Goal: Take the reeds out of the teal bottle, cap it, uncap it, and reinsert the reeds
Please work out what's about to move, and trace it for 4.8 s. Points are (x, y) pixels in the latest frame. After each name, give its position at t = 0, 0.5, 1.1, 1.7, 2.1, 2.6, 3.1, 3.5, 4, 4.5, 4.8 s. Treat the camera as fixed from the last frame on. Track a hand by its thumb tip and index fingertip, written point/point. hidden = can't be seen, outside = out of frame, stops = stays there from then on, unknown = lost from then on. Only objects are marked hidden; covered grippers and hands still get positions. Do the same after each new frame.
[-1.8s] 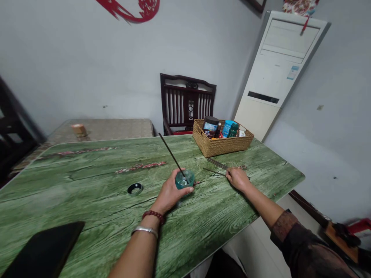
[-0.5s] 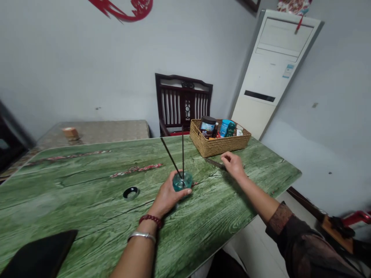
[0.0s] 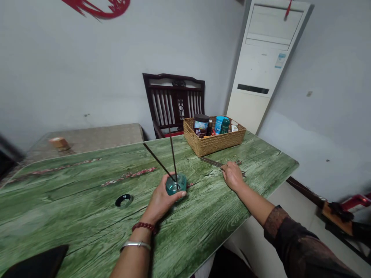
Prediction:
dark reed stick: hidden (219, 165) (216, 155) (180, 149) hidden hidden hidden hidden hidden hidden hidden
dark reed stick: hidden hidden hidden hidden hidden hidden (214, 172) (215, 146) (183, 144) (169, 153) (169, 153)
right hand: (224, 171)/(222, 170) (223, 171)/(222, 170) (216, 155)/(214, 153) (176, 155)/(179, 154) (208, 163)/(205, 162) (224, 168)/(222, 167) (218, 173)/(219, 173) (215, 152)/(214, 151) (179, 151)/(183, 152) (205, 164)/(203, 164) (227, 167)/(224, 164)

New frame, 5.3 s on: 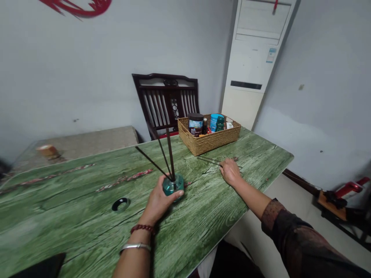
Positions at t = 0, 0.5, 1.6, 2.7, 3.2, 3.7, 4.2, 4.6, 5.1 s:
teal glass bottle: (173, 185) (175, 185) (175, 185) (175, 186) (175, 185) (174, 185) (174, 186) (173, 185) (158, 159)
bunch of dark reeds: hidden hidden hidden hidden hidden (172, 155) (172, 155) (170, 153) (153, 133)
dark reed stick: (217, 163) (214, 148) (171, 153) hidden hidden hidden hidden hidden hidden
dark reed stick: hidden hidden (224, 163) (209, 157) (188, 145) (176, 148) hidden hidden hidden
left hand: (184, 189)/(174, 176) (184, 191)/(174, 176) (184, 190)/(174, 175) (185, 191)/(174, 176) (185, 191)/(175, 176) (184, 191)/(175, 176) (184, 191)/(174, 176) (181, 186)/(170, 174) (163, 161)/(154, 152)
right hand: (222, 168)/(221, 166) (215, 153)/(214, 153) (193, 166)/(192, 164) (218, 162)/(216, 162) (187, 151)/(191, 148) (175, 167)/(179, 167) (203, 173)/(202, 175) (200, 173)/(198, 175) (185, 174)/(184, 176)

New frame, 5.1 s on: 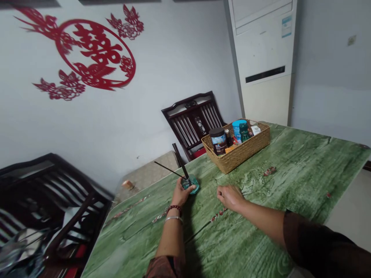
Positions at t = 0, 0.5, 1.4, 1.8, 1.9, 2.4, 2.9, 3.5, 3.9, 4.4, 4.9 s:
teal glass bottle: (191, 185) (190, 182) (190, 182) (190, 182) (190, 182) (191, 185) (203, 226) (206, 217) stops
silver ring cap: (169, 238) (169, 238) (169, 238) (169, 238) (169, 238) (169, 238) (169, 238) (169, 238) (169, 238) (169, 238) (174, 231)
bunch of dark reeds: (181, 161) (181, 160) (181, 160) (181, 160) (181, 160) (179, 161) (189, 193) (201, 178) (224, 180) (247, 181) (244, 185)
left hand: (196, 185)/(187, 177) (177, 192)/(171, 187) (180, 233)/(168, 215) (176, 197)/(167, 192) (186, 183)/(170, 179) (197, 178)/(186, 174) (209, 222)/(201, 211) (215, 226)/(201, 209) (215, 223)/(201, 206) (216, 223)/(202, 206) (174, 234)/(176, 223)
right hand: (219, 195)/(219, 197) (220, 196)/(219, 194) (224, 197)/(216, 183) (213, 201)/(209, 193) (211, 205)/(206, 197) (210, 203)/(206, 196) (193, 230)/(193, 202) (196, 194)/(195, 195) (241, 188)/(240, 187) (258, 186)/(258, 183) (243, 194)/(243, 186)

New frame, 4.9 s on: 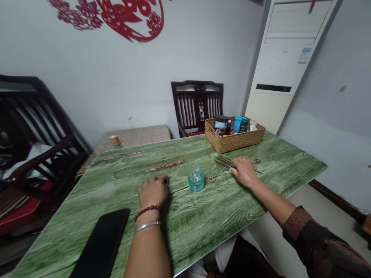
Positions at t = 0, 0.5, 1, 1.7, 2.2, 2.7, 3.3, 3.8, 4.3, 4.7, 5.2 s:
silver ring cap: (165, 181) (182, 165) (192, 171) stops
bunch of dark reeds: (232, 164) (238, 169) stops
left hand: (164, 184)/(166, 178) (182, 168)/(176, 165) (193, 177)/(189, 168) (195, 175)/(191, 168) (196, 175)/(187, 163) unknown
right hand: (230, 169)/(231, 164) (189, 191)/(192, 170) stops

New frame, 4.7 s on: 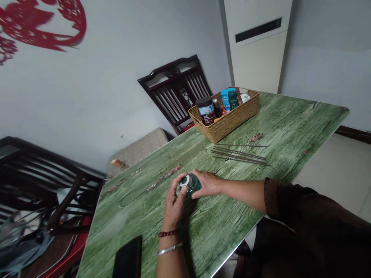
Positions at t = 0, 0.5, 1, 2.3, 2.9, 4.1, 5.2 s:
left hand: (187, 186)/(186, 175) (188, 186)/(183, 172) (192, 186)/(178, 171) (191, 184)/(180, 172) (160, 195)/(162, 196) (194, 213)/(181, 227) (188, 185)/(185, 171)
right hand: (191, 199)/(188, 177) (191, 200)/(188, 177) (191, 200)/(187, 177) (191, 199)/(188, 178) (190, 179)/(196, 169) (211, 187)/(228, 186) (191, 198)/(188, 176)

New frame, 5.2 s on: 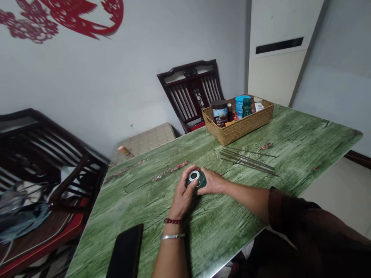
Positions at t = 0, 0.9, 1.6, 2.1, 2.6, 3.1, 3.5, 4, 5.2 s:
silver ring cap: (194, 176) (194, 176) (194, 176) (192, 175) (192, 181) (192, 177) (173, 176) (162, 191) (167, 195)
left hand: (198, 180)/(195, 167) (178, 177)/(183, 164) (182, 180)/(180, 163) (188, 181)/(181, 163) (196, 186)/(190, 167) (197, 184)/(191, 166) (183, 178)/(170, 173) (173, 189)/(163, 186) (206, 180)/(192, 164)
right hand: (196, 195)/(195, 173) (196, 196)/(195, 173) (196, 196)/(195, 172) (196, 197)/(194, 174) (198, 195)/(193, 178) (197, 197)/(195, 175) (197, 196)/(195, 173) (197, 195)/(197, 171) (249, 159)/(248, 160)

